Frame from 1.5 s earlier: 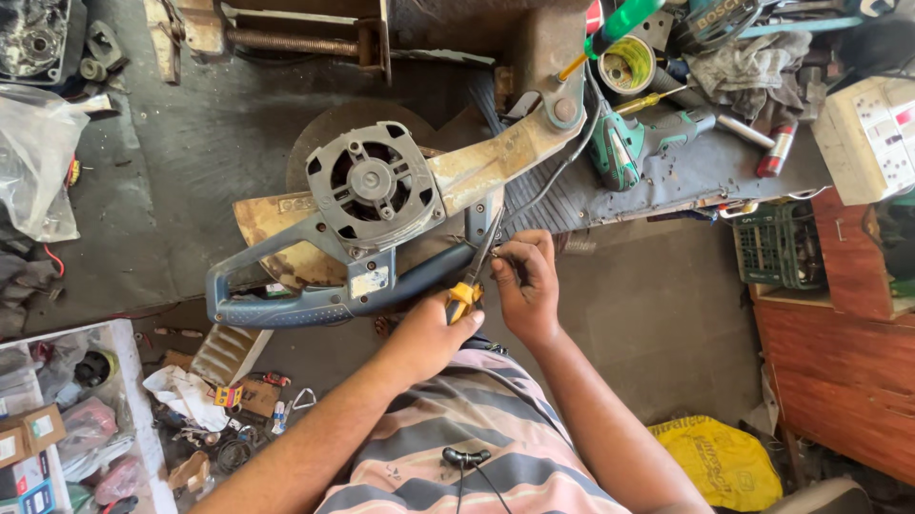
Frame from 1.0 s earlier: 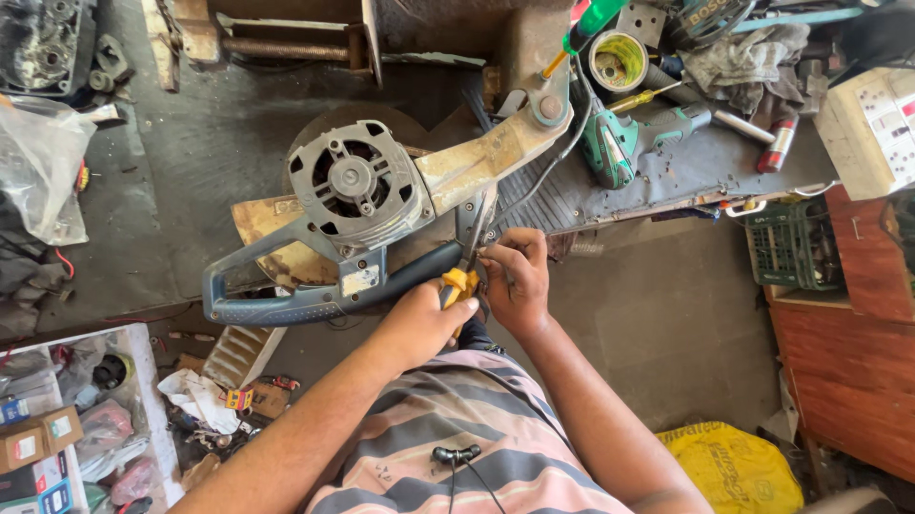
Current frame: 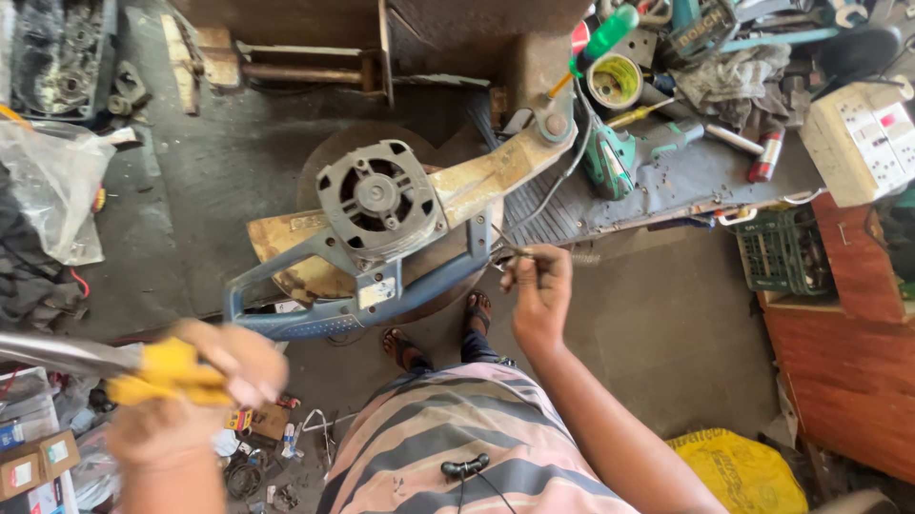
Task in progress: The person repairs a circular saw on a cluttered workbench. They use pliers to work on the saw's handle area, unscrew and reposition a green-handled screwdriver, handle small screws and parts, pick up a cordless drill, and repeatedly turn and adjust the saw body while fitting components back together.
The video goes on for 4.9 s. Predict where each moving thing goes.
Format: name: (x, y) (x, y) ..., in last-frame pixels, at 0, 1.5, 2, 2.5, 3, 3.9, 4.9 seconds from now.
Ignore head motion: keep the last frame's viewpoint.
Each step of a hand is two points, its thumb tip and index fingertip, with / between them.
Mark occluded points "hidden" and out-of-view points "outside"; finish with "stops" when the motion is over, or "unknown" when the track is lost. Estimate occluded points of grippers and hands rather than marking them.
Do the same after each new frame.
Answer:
yellow-handled long-nose pliers: (150, 371) (72, 210) stops
green cordless drill: (619, 157) (603, 145) (737, 115) (686, 186) (640, 195) (616, 151) (616, 151)
circular chop saw with blue handle: (412, 204) (403, 186) (395, 165) (400, 187) (391, 183) (381, 179) (390, 176)
left hand: (177, 406)/(232, 367) (447, 279)/(446, 253) (445, 273)/(442, 249) (527, 261)/(527, 221) (503, 239)/(491, 216) (484, 255)/(455, 231) (490, 247)/(459, 227)
right hand: (523, 259)/(526, 254) (610, 197)/(613, 108) (774, 144)/(725, 97) (695, 236)/(674, 153) (694, 223)/(645, 163) (699, 32)/(701, 13) outside

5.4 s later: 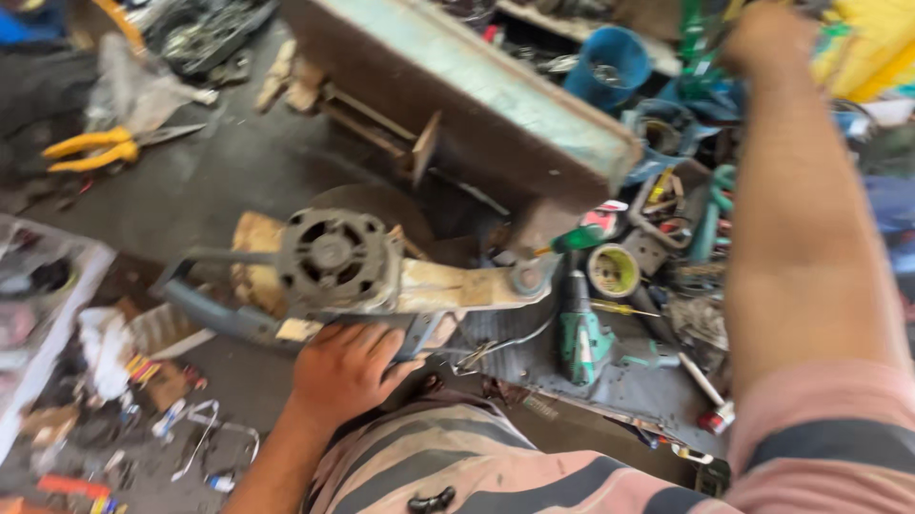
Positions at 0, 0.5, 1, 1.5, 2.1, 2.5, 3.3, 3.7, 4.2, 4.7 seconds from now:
green-handled screwdriver: hidden hidden (449, 303) (433, 325) (442, 325) (445, 346) (436, 330) (439, 322) (459, 333) hidden
left hand: (411, 366)/(396, 333) (413, 361)/(395, 330) (421, 326)/(424, 313) (419, 335)/(427, 315) (422, 334)/(424, 317) (371, 364)/(392, 352) (391, 348)/(429, 349) (434, 368)/(454, 306) (451, 377)/(459, 323) (420, 348)/(449, 298)

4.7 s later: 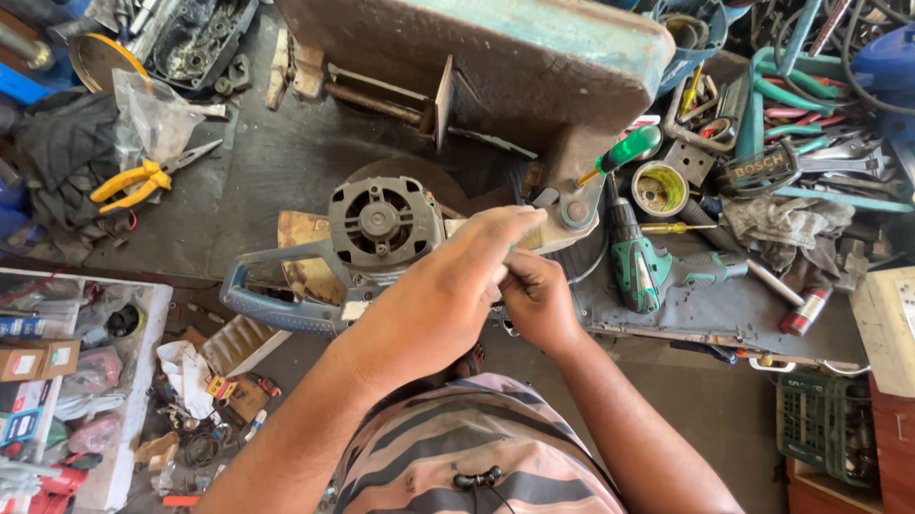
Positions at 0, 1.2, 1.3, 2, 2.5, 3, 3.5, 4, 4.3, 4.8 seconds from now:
green-handled screwdriver: hidden (513, 259) (482, 276) (469, 280) (473, 283) (479, 287) (489, 294) (488, 294) (487, 293) hidden
circular chop saw with blue handle: (409, 226) (409, 226) (409, 226) (409, 226) (411, 226) (413, 223) (413, 226) (419, 225) (422, 224) (429, 232)
left hand: (505, 276)/(526, 216) (494, 284)/(492, 267) (479, 292)/(479, 275) (469, 301)/(474, 283) (462, 315)/(470, 304) (474, 307)/(475, 294) (479, 304)/(477, 293) (481, 309)/(479, 300) (477, 306)/(483, 290) (469, 300)/(472, 297)
right hand: (494, 276)/(488, 268) (501, 285)/(498, 269) (508, 287)/(505, 267) (527, 288)/(523, 265) (472, 304)/(474, 326) (497, 271)/(481, 279) (514, 274)/(499, 294) (513, 291)/(515, 314) (518, 280)/(506, 293) (479, 285)/(479, 307)

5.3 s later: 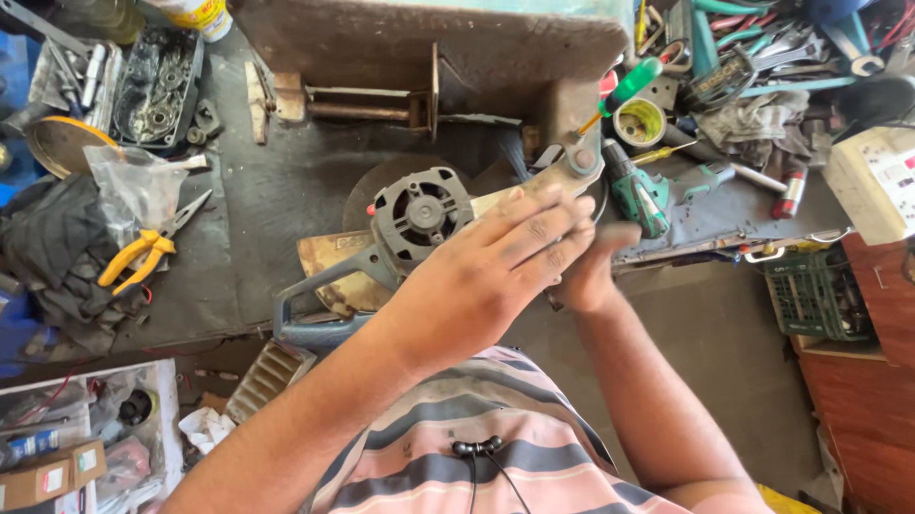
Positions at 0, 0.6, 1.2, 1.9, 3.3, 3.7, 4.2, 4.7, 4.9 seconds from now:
green-handled screwdriver: hidden (545, 225) (540, 232) (535, 238) (615, 195) (619, 196) (621, 194) (537, 275) (432, 294)
left hand: (542, 282)/(580, 233) (567, 271)/(588, 219) (553, 254)/(565, 220) (507, 281)/(506, 259) (505, 254)/(503, 256) (519, 250)/(510, 250) (533, 255)/(521, 254) (395, 352)/(408, 344) (407, 344)/(400, 323)
right hand: (630, 240)/(533, 211) (528, 248)/(521, 239) (524, 255)/(518, 249) (519, 259)/(510, 246) (592, 229)/(601, 179) (599, 236)/(602, 181) (638, 211)/(610, 205) (552, 263)/(534, 292) (445, 287)/(438, 310)

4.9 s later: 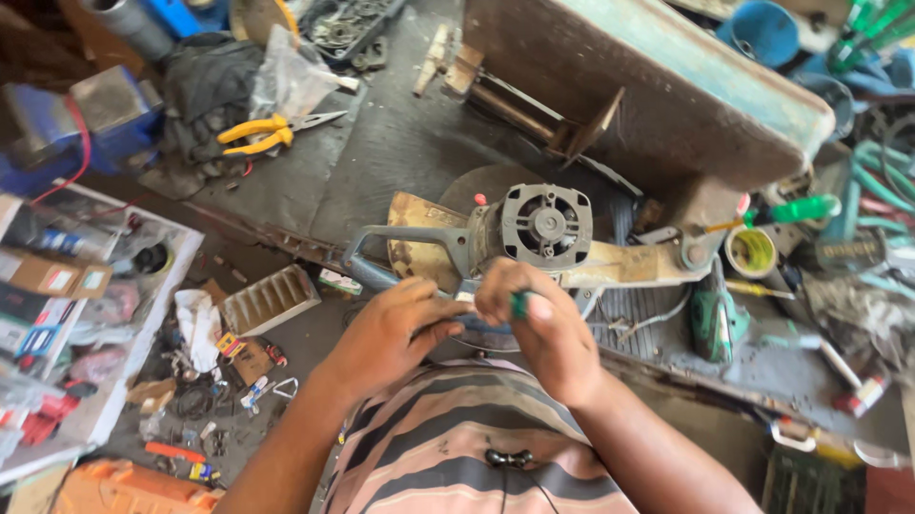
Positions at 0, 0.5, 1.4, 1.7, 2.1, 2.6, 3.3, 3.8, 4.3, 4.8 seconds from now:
green-handled screwdriver: (520, 304) (496, 308) (460, 305) (477, 320) (480, 311) (488, 334) (488, 339) (490, 336) (475, 326) (467, 312)
left hand: (452, 337)/(456, 314) (451, 321)/(458, 311) (384, 254)/(401, 254) (369, 255)/(389, 256) (415, 319)/(429, 292) (443, 344)/(491, 350) (453, 326)/(513, 334) (475, 369)/(511, 327) (460, 355)/(486, 317) (476, 347)/(497, 304)
right hand: (541, 305)/(513, 321) (496, 318)/(484, 318) (470, 314)/(476, 300) (476, 324)/(462, 319) (502, 317)/(493, 310) (584, 354)/(479, 322) (447, 336)/(455, 304) (445, 336)/(462, 297) (466, 333)/(474, 313) (466, 330)/(472, 312)

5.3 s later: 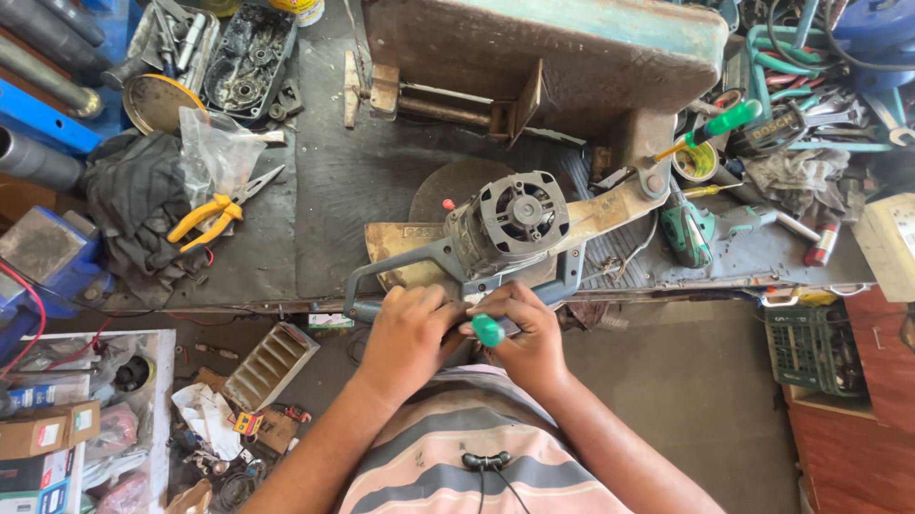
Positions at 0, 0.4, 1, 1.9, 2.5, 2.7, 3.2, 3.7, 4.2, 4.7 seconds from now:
green-handled screwdriver: (486, 330) (548, 298) (589, 301) (525, 281) (504, 290) (511, 313) (504, 306) (517, 316) (521, 276) (511, 275)
left hand: (467, 334)/(463, 311) (474, 326)/(467, 316) (471, 311)/(465, 309) (340, 276)/(360, 277) (429, 303)/(448, 297) (476, 329)/(479, 292) (457, 298)/(449, 258) (501, 320)/(525, 299) (537, 304)/(536, 254) (539, 307)/(537, 261)
right hand: (472, 327)/(477, 313) (503, 316)/(523, 280) (645, 291)/(572, 307) (541, 271)/(534, 248) (535, 282)/(539, 264) (523, 299)/(492, 284) (477, 323)/(493, 301) (483, 309)/(492, 292) (510, 290)/(511, 281) (499, 290)/(498, 285)

